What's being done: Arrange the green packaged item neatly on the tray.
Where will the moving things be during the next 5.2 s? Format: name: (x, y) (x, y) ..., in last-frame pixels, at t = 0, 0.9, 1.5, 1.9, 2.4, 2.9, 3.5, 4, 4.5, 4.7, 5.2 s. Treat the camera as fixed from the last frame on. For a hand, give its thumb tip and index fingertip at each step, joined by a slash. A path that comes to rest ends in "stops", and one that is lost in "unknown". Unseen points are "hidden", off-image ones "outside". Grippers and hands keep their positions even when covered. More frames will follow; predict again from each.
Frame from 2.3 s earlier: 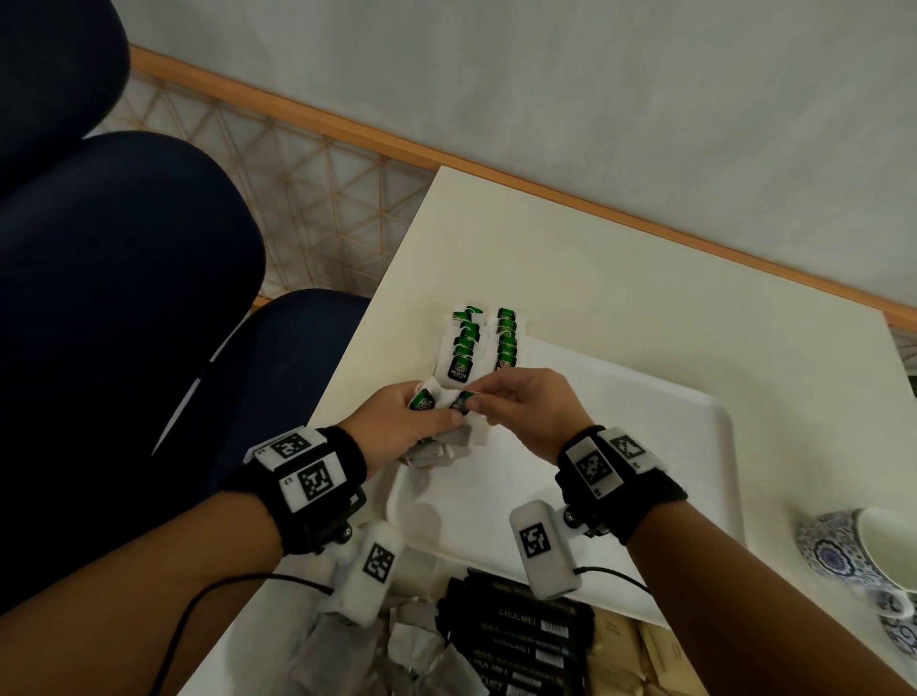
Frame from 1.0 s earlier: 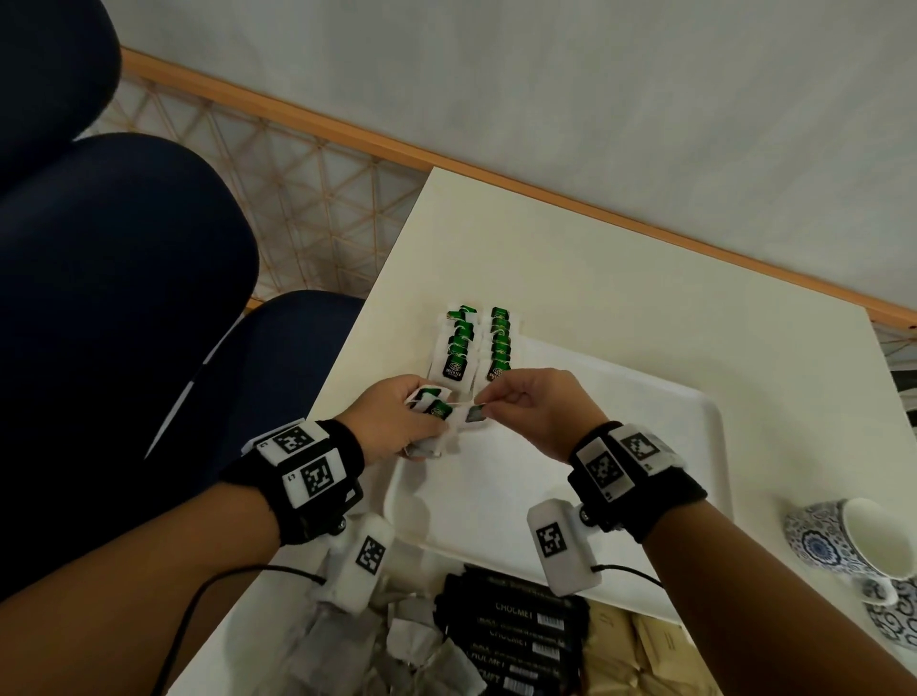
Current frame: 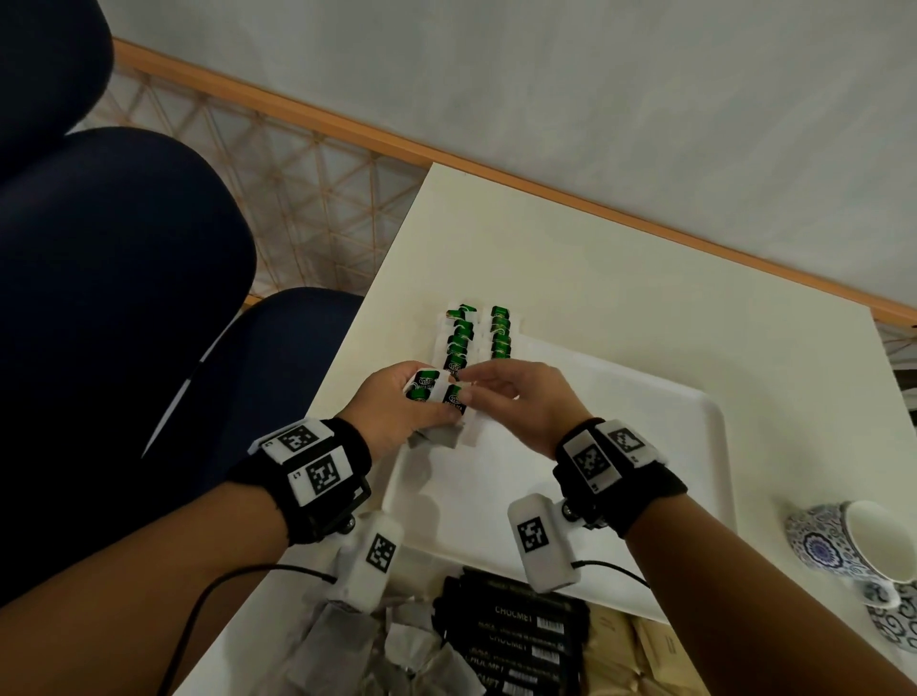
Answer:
bunch of green-tagged tea bags: (424, 390) (391, 390) (431, 393) (430, 409) (450, 395) stops
green-tagged tea bag: hidden hidden (489, 420) (478, 430) (491, 395) (489, 391) (487, 399) stops
bunch of green-tagged tea bags: hidden hidden hidden hidden hidden hidden (389, 625) (375, 629) (381, 620) (384, 614) (378, 607)
left hand: (462, 413)/(453, 383) (401, 408)/(406, 368) (447, 398)/(457, 403) (442, 424)/(452, 382) (446, 393)/(452, 355) (449, 425)/(426, 348) (405, 505)/(407, 461) (355, 683)/(355, 563) (372, 661)/(363, 588) (381, 655)/(380, 551) (370, 630)/(360, 609)
right hand: (462, 389)/(458, 376) (459, 367)/(454, 357) (499, 409)/(480, 402) (492, 417)/(481, 416) (501, 394)/(516, 356) (487, 419)/(496, 387) (473, 506)/(467, 485) (414, 678)/(410, 612) (406, 631)/(404, 612) (385, 685)/(397, 597) (416, 631)/(395, 610)

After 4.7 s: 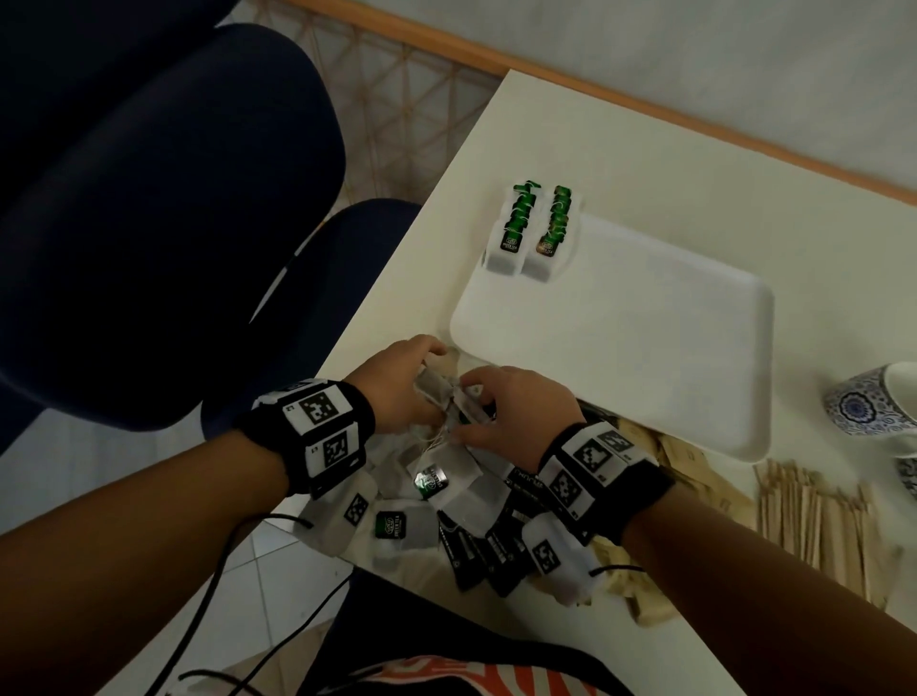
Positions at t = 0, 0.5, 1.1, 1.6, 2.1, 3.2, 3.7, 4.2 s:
bunch of green-tagged tea bags: (447, 397) (443, 386) (461, 361) (464, 368) (461, 354) (460, 320) (460, 303) (487, 311)
green-tagged tea bag: hidden hidden hidden (511, 361) (490, 351) (555, 270) (544, 263) hidden
green-tagged tea bag: hidden hidden hidden hidden hidden (445, 274) (448, 254) (483, 253)
left hand: (444, 419)/(446, 354) (437, 395)/(431, 376) (462, 377)/(461, 361) (476, 371)/(476, 348) (463, 330)/(472, 326) (466, 304)/(477, 300) (469, 282)/(479, 282) (503, 291)/(513, 289)
right hand: (448, 426)/(459, 380) (473, 397)/(458, 384) (518, 350)/(515, 344) (488, 373)/(493, 358) (479, 355)/(473, 335) (566, 260)/(543, 240) (565, 247)/(538, 237) (496, 243)/(493, 238)

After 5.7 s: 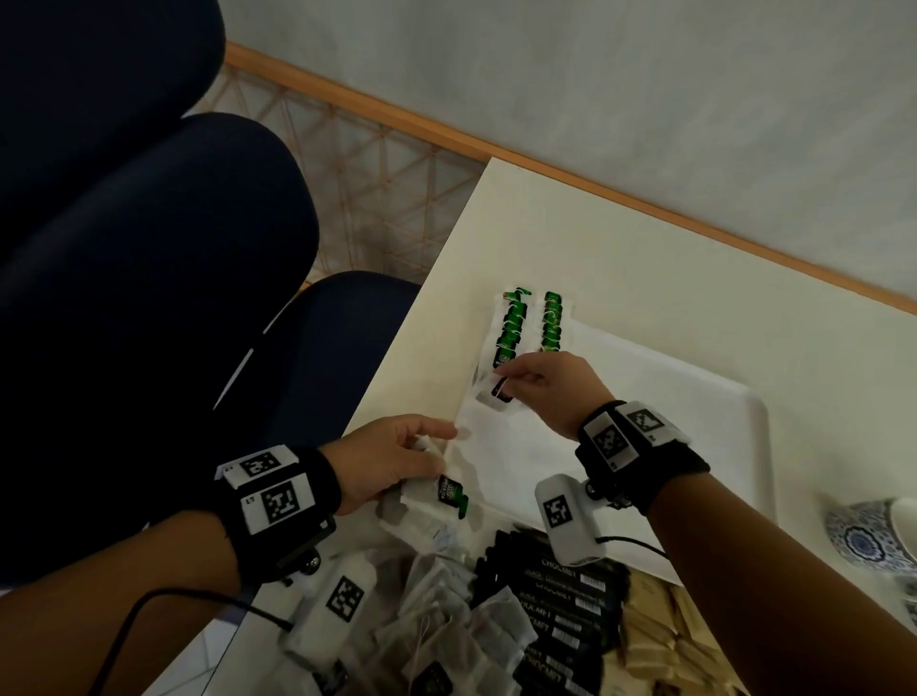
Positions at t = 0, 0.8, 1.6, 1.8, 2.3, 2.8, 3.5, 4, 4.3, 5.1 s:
bunch of green-tagged tea bags: (434, 498) (474, 452) (493, 452) (494, 464) (467, 435) (473, 426) (480, 401) (467, 399) (461, 402) (433, 397)
green-tagged tea bag: hidden (489, 437) (497, 412) (509, 401) (534, 414) (540, 392) stops
green-tagged tea bag: hidden hidden hidden hidden hidden hidden (513, 479) (539, 426) (525, 404) (492, 378)
left hand: (451, 469)/(462, 437) (480, 417)/(488, 401) (512, 450)/(518, 427) (514, 455)/(513, 445) (475, 429)/(475, 423) (481, 416)/(481, 408) (488, 381)/(486, 380) (469, 382)/(468, 377) (462, 385)/(463, 379) (434, 380)/(437, 373)
right hand: (511, 377)/(495, 372) (480, 456)/(487, 403) (513, 416)/(518, 407) (527, 398)/(533, 398) (548, 406)/(538, 403) (553, 375)/(554, 364) (507, 475)/(515, 415) (577, 421)/(527, 410) (535, 400)/(518, 393) (490, 375)/(488, 367)

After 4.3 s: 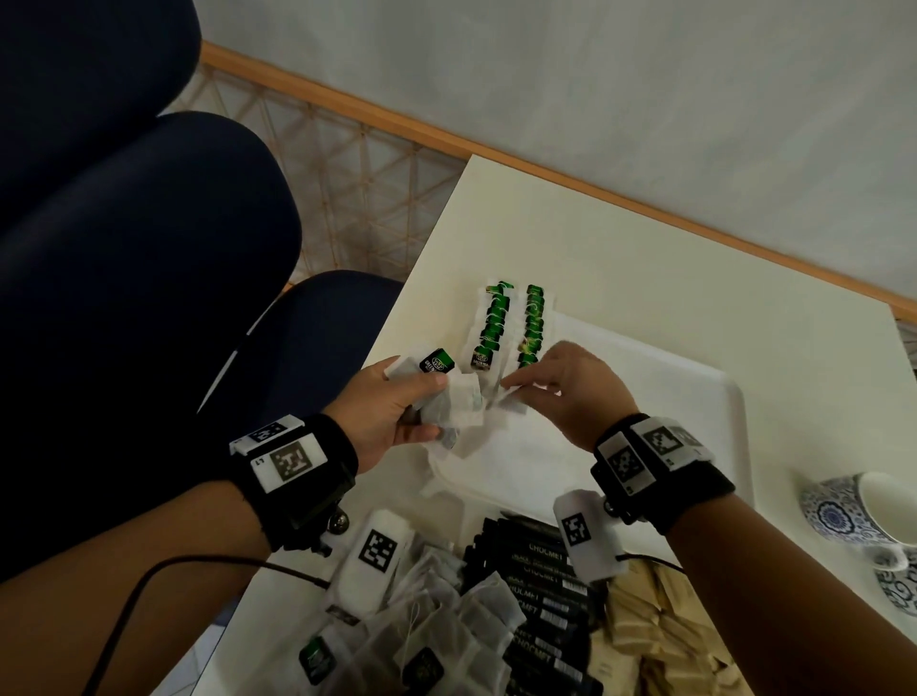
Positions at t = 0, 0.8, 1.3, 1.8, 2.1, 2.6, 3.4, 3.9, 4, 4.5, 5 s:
bunch of green-tagged tea bags: (446, 392) (417, 388) (442, 392) (446, 394) (439, 387) (452, 392) (424, 382) (419, 376) (423, 377) (460, 409) (485, 420)
green-tagged tea bag: (509, 392) (476, 369) (476, 368) (476, 368) (476, 368) (476, 368) (476, 368) hidden hidden hidden hidden
green-tagged tea bag: hidden hidden (467, 391) (496, 408) (511, 431) (523, 390) hidden hidden hidden hidden hidden
green-tagged tea bag: hidden hidden hidden hidden hidden (450, 367) (493, 390) (474, 385) (475, 380) hidden hidden
left hand: (446, 374)/(446, 369) (418, 371)/(422, 365) (451, 376)/(451, 373) (459, 383)/(455, 381) (449, 374)/(448, 368) (453, 376)/(457, 380) (423, 382)/(433, 355) (413, 368)/(425, 342) (419, 368)/(428, 340) (460, 377)/(471, 359) (496, 392)/(505, 405)
right hand: (517, 388)/(501, 382) (473, 365)/(472, 358) (457, 402)/(465, 373) (537, 421)/(508, 399) (516, 420)/(510, 424) (529, 374)/(525, 374) (502, 383)/(494, 378) (481, 373)/(473, 368) (478, 370)/(473, 356) (483, 410)/(465, 406) (504, 388)/(504, 384)

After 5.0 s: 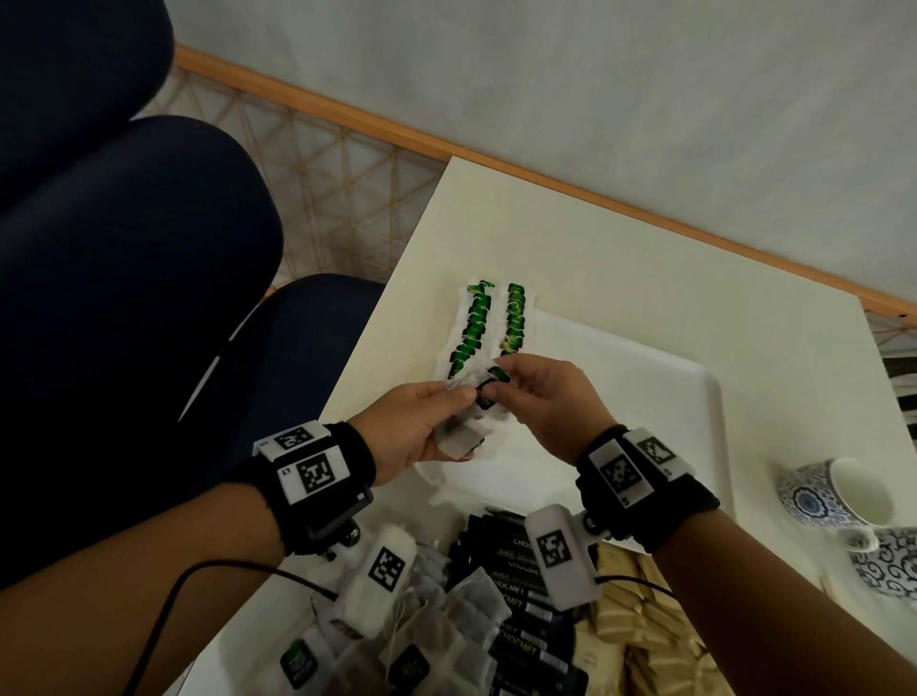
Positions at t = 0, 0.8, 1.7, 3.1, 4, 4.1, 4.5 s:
bunch of green-tagged tea bags: (466, 416) (430, 368) (452, 404) (446, 391) (453, 388) stops
green-tagged tea bag: (487, 395) (498, 429) (493, 411) (493, 411) hidden hidden hidden
left hand: (476, 388)/(485, 402) (427, 344)/(433, 348) (458, 375)/(475, 381) (442, 381)/(460, 371) (456, 410)/(427, 371) (457, 420)/(422, 363) (449, 411)/(429, 355)
right hand: (483, 385)/(484, 380) (505, 414)/(487, 406) (463, 372)/(466, 363) (469, 374)/(457, 366) (498, 402)/(511, 377) (484, 421)/(514, 367) (488, 421)/(539, 343)

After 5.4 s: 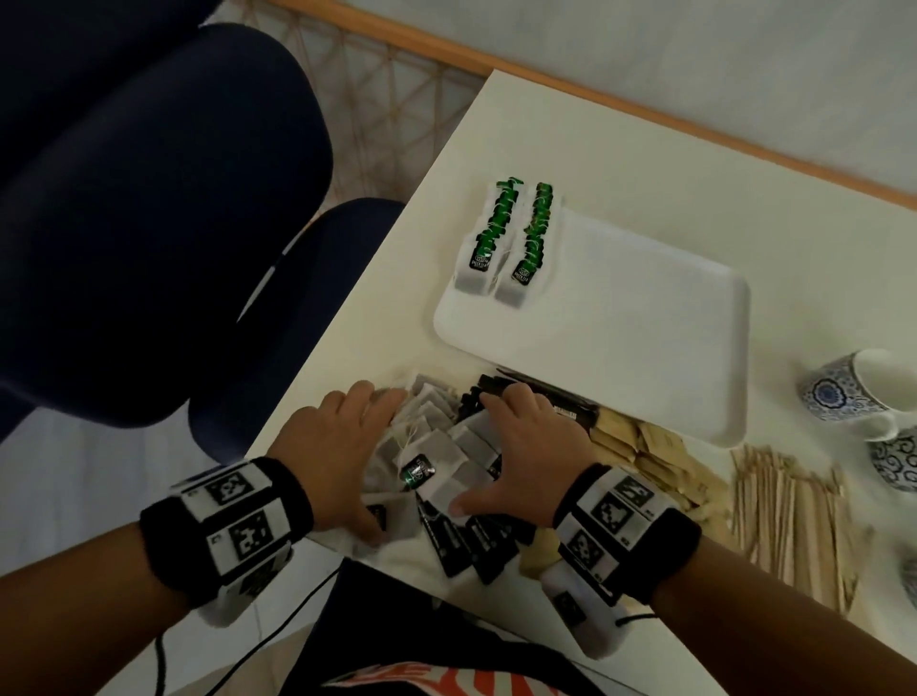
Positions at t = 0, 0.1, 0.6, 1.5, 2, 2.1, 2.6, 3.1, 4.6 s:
bunch of green-tagged tea bags: (427, 456) (427, 457) (434, 435) (458, 366) (450, 359) (445, 355) (459, 355) (448, 353) (447, 353)
green-tagged tea bag: hidden hidden hidden hidden hidden hidden hidden (490, 336) (482, 300)
left hand: (394, 538)/(401, 386) (399, 536)/(396, 392) (417, 451)/(428, 417) (462, 393)/(465, 376) (496, 382)/(492, 373) (481, 373)/(490, 362) (470, 364)/(479, 349) (460, 352)/(468, 326) (463, 345)/(475, 326)
right hand: (447, 507)/(478, 391) (441, 504)/(473, 399) (443, 458)/(458, 428) (477, 366)/(467, 362) (469, 354)/(450, 341) (483, 368)/(453, 342) (479, 365)/(476, 329) (497, 333)/(501, 312) (518, 296)/(500, 290)

